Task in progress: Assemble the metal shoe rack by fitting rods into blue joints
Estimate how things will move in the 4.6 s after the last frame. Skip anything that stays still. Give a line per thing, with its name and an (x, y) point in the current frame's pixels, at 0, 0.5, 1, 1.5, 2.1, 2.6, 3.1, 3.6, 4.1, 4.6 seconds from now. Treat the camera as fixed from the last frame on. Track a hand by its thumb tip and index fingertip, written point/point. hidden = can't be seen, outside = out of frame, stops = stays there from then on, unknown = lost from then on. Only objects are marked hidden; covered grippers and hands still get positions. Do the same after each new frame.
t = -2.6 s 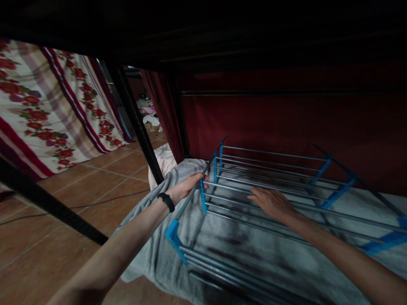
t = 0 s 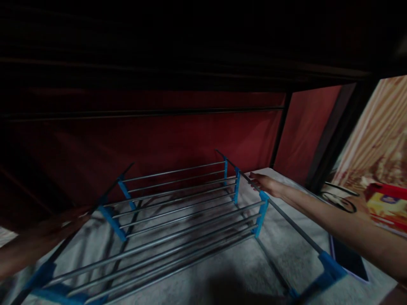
right hand: (250, 175)/(247, 180) (235, 171)/(234, 171) (234, 171)/(233, 173) (234, 172)/(233, 172) (235, 171)/(233, 172) (234, 171)/(233, 172) (235, 171)/(233, 172) (231, 181)/(228, 182) stops

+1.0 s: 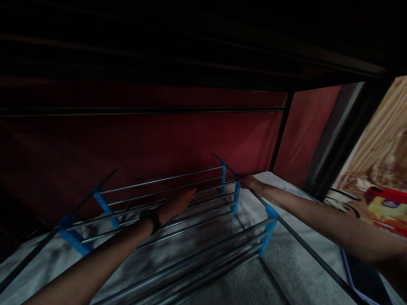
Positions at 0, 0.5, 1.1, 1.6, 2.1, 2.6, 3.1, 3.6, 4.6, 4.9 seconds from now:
metal shoe rack with blue joints: (181, 244) (180, 244) (181, 244) (181, 245) (183, 247) (184, 248) (181, 251) (179, 252) (179, 255) (176, 255)
left hand: (195, 197)/(199, 194) (194, 197)/(199, 193) (195, 196)/(199, 193) (194, 197)/(199, 193) (196, 200)/(200, 195) (168, 210)/(173, 205) (83, 217)/(89, 218) (85, 235)/(89, 230) (89, 232)/(89, 231) (89, 230)/(88, 231)
right hand: (234, 179)/(233, 180) (235, 180)/(233, 179) (235, 179)/(234, 180) (235, 179)/(233, 180) (236, 179)/(233, 180) (231, 189)/(227, 190) stops

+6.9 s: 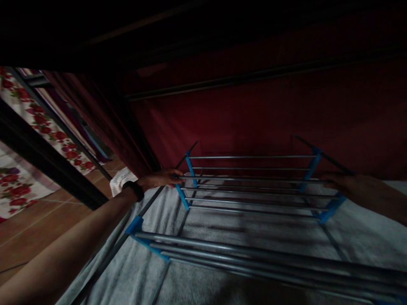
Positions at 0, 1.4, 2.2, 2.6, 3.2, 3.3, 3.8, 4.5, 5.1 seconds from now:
metal shoe rack with blue joints: (249, 229) (249, 229) (250, 230) (248, 229) (247, 223) (245, 222) (249, 224) (251, 234) (265, 303)
left hand: (184, 182)/(186, 181) (182, 180)/(187, 176) (184, 181)/(187, 178) (184, 181)/(187, 180) (181, 179)/(185, 178) (182, 178)/(185, 178) (183, 175)/(187, 175) (186, 172)/(186, 168) unknown

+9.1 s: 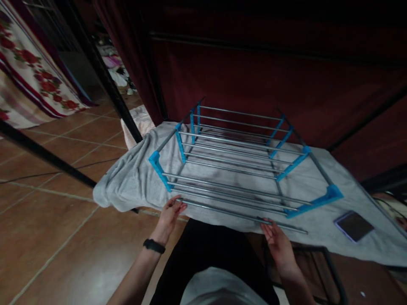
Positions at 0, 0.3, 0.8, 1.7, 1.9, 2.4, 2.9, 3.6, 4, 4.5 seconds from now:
loose metal rod: (237, 214) (228, 212) (222, 208) (189, 198) (182, 190) (248, 201) (229, 218) (229, 209) stops
left hand: (182, 203)/(181, 198) (186, 204)/(185, 202) (181, 203)/(182, 201) (211, 208)/(208, 207) (218, 213)/(215, 207) (221, 220)/(223, 212) (213, 223)/(222, 216) (196, 208)/(199, 203) (183, 203)/(185, 199) (178, 200)/(176, 195)

